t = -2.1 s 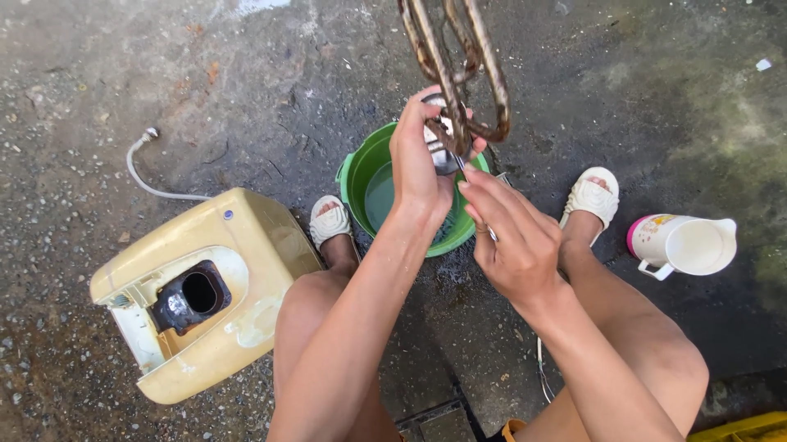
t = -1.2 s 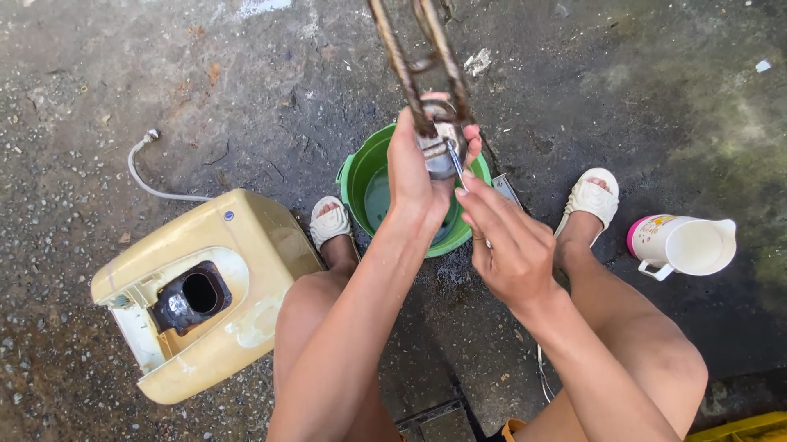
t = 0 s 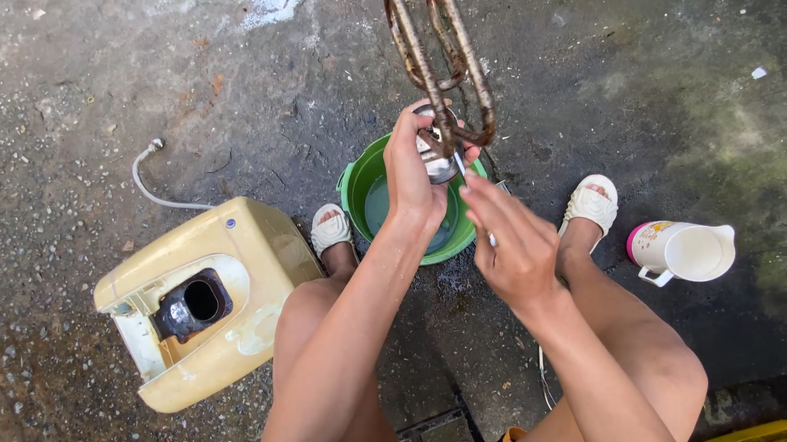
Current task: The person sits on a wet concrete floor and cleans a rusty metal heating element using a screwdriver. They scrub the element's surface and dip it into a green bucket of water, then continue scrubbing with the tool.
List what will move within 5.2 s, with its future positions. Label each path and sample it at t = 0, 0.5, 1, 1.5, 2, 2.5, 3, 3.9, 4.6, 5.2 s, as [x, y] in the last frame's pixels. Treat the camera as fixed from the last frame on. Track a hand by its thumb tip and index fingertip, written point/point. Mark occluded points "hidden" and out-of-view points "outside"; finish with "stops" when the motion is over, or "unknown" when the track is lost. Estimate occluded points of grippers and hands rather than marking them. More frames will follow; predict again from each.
rusty metal heating element: [440, 108] [415, 99] [456, 84] [468, 89] [467, 90] [448, 91] [468, 94] [470, 93] [451, 91] [441, 91]
slim metal screwdriver: [465, 176] [469, 174] [475, 176] [501, 209] [496, 217] hidden hidden hidden hidden hidden
left hand: [427, 117]/[439, 103] [424, 116]/[447, 116] [431, 119]/[443, 119] [435, 126]/[456, 128] [435, 132]/[466, 130] [432, 128]/[461, 127] [429, 124]/[454, 125] [434, 119]/[455, 125] [432, 122]/[460, 123] [425, 124]/[461, 123]
right hand: [474, 205]/[460, 188] [473, 192]/[458, 174] [478, 199]/[464, 183] [484, 189]/[471, 180] stops

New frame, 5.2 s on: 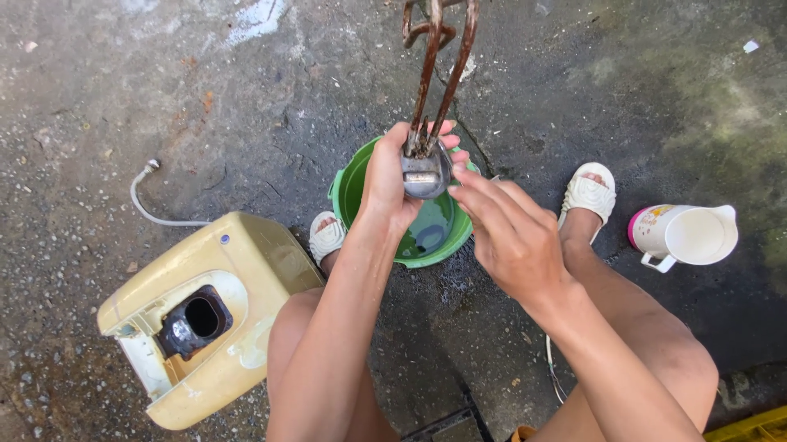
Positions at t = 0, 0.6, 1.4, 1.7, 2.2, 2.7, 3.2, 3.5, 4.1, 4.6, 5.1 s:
rusty metal heating element: [423, 91] [438, 84] [453, 88] [420, 99] [410, 114] [400, 124] [402, 119] [409, 117] [430, 113] stops
slim metal screwdriver: hidden hidden [489, 189] [459, 196] [458, 199] [438, 191] [438, 189] [442, 178] [440, 189] [438, 197] [436, 188]
left hand: [409, 125]/[445, 121] [417, 124]/[453, 125] [383, 96]/[440, 94] [400, 103]/[427, 77] [400, 109]/[418, 81] [412, 116]/[432, 105] [418, 112]/[428, 108] [419, 111]/[429, 105] [426, 113]/[441, 101] [424, 124]/[440, 103] [426, 121]/[445, 106]
right hand: [462, 191]/[449, 184] [472, 193]/[457, 190] [508, 195]/[494, 190] [470, 209]/[461, 198] [475, 203]/[454, 186] [470, 204]/[441, 187] [468, 201]/[439, 183] [471, 202]/[443, 181] [467, 213]/[449, 178] [472, 212]/[443, 192] [465, 207]/[440, 186]

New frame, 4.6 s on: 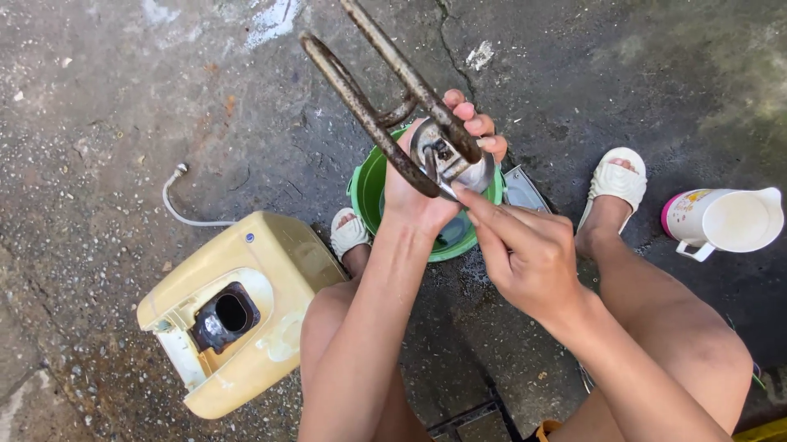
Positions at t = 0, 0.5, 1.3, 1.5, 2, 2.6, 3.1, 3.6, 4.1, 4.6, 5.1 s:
rusty metal heating element: [438, 113] [439, 110] [426, 97] [422, 100] [412, 79] [393, 160] [390, 142] [409, 116] [411, 98] [400, 99] [433, 103]
slim metal screwdriver: [450, 193] [447, 184] [433, 180] [432, 175] [431, 163] [440, 161] [447, 154] [441, 153] stops
left hand: [434, 118]/[450, 96] [436, 115]/[455, 98] [416, 108]/[437, 91] [415, 108]/[434, 90] [411, 107]/[427, 90] [385, 92]/[409, 92] [382, 92]/[420, 85] [400, 101]/[437, 88] [404, 102]/[438, 87] [405, 103]/[433, 80] [415, 118]/[426, 88]
right hand: [485, 207]/[455, 188] [479, 202]/[452, 182] [466, 213]/[442, 183] [468, 213]/[440, 184] [465, 201]/[436, 167] [483, 198]/[459, 165] [492, 187]/[466, 156] [486, 183]/[457, 157] [487, 186]/[460, 158] [469, 189]/[452, 153] [470, 185]/[455, 146]

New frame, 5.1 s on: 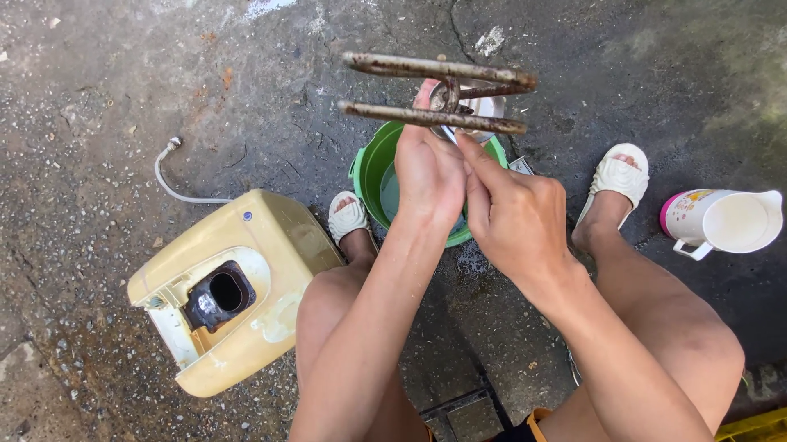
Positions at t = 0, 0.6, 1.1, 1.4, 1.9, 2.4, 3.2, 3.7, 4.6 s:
rusty metal heating element: [445, 92] [446, 121] [442, 127] [408, 127] [426, 149] [401, 126] [395, 133] [398, 125] [391, 130]
slim metal screwdriver: [453, 138] [446, 150] [460, 144] [445, 145] [442, 151] [434, 145] [438, 143] [432, 140] [425, 144]
left hand: [426, 106]/[438, 76] [420, 92]/[431, 62] [428, 85]/[463, 56] [411, 84]/[439, 60] [403, 86]/[436, 55] [403, 90]/[436, 60] [399, 84]/[434, 54] [393, 89]/[424, 56] [395, 84]/[420, 56]
right hand: [481, 178]/[468, 137] [481, 187]/[465, 161] [500, 180]/[477, 150] [490, 194]/[467, 159] [482, 191]/[455, 159] [472, 185]/[454, 155] [470, 183]/[465, 171] [460, 184]/[456, 160] [452, 180]/[444, 158]

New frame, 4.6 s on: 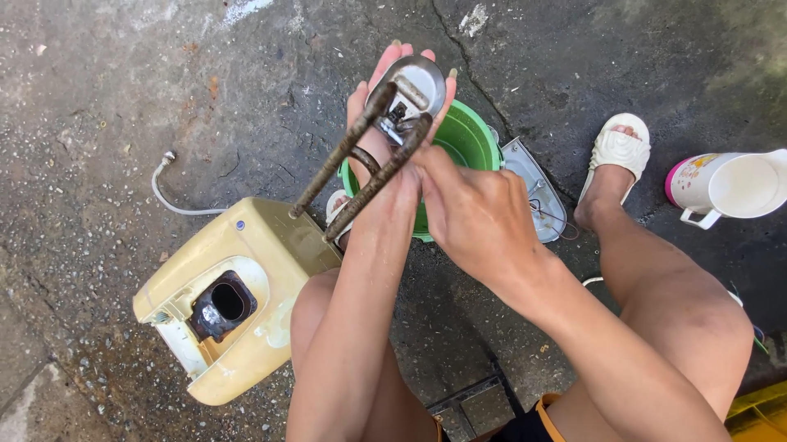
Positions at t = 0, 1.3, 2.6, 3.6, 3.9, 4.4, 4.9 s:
rusty metal heating element: [366, 123] [510, 133] [435, 154] [458, 102] [433, 32] [484, 87] [510, 75]
slim metal screwdriver: [396, 136] [463, 131] [450, 165] [434, 149] [449, 181] outside outside
left hand: [364, 74]/[387, 41] [398, 67]/[437, 20] [371, 60]/[418, 34] [362, 66]/[399, 33] [328, 66]/[372, 28] [342, 65]/[383, 43] [384, 60]/[425, 37]
right hand: [429, 171]/[416, 149] [489, 147]/[468, 135] [467, 175]/[451, 158] [452, 167]/[440, 147] [467, 194]/[446, 176] [727, 52]/[671, 66] [662, 43]/[634, 46]

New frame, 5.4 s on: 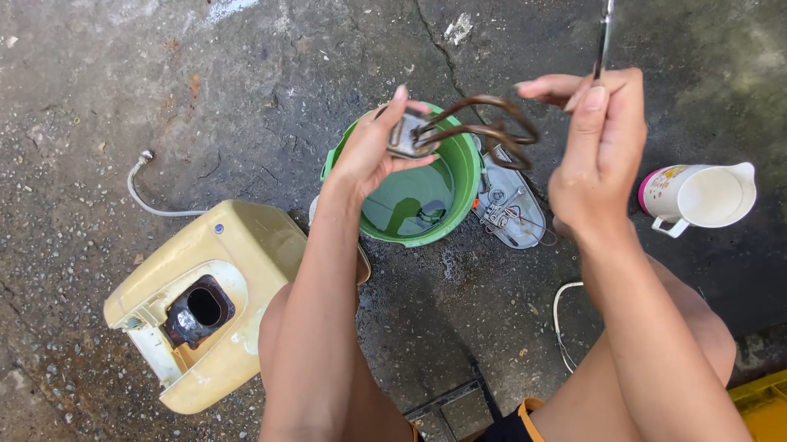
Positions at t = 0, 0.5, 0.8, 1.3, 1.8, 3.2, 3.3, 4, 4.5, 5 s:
rusty metal heating element: [457, 128] [401, 197] [406, 196] [407, 206] [399, 164] [497, 120] [492, 114] [473, 70] [470, 87] [468, 84]
slim metal screwdriver: [601, 59] [671, 68] [620, 77] [587, 71] [586, 54] [664, 7] outside [478, 149] [471, 159] [451, 132]
left hand: [402, 93]/[428, 112] [374, 182]/[380, 194] [378, 207]/[371, 211] [387, 202]/[371, 199] [362, 155]/[367, 138] [419, 73]/[418, 51] [423, 76]/[439, 78] [402, 59]/[428, 64] [394, 64]/[415, 67] [387, 71]/[405, 64]
right hand: [597, 90]/[580, 104] [655, 99]/[642, 116] [615, 104]/[608, 116] [586, 98]/[580, 111] [587, 80]/[574, 97] [584, 66]/[619, 67] [594, 57]/[608, 65] [492, 166]/[470, 137] [480, 172]/[455, 135] [478, 180]/[465, 131]

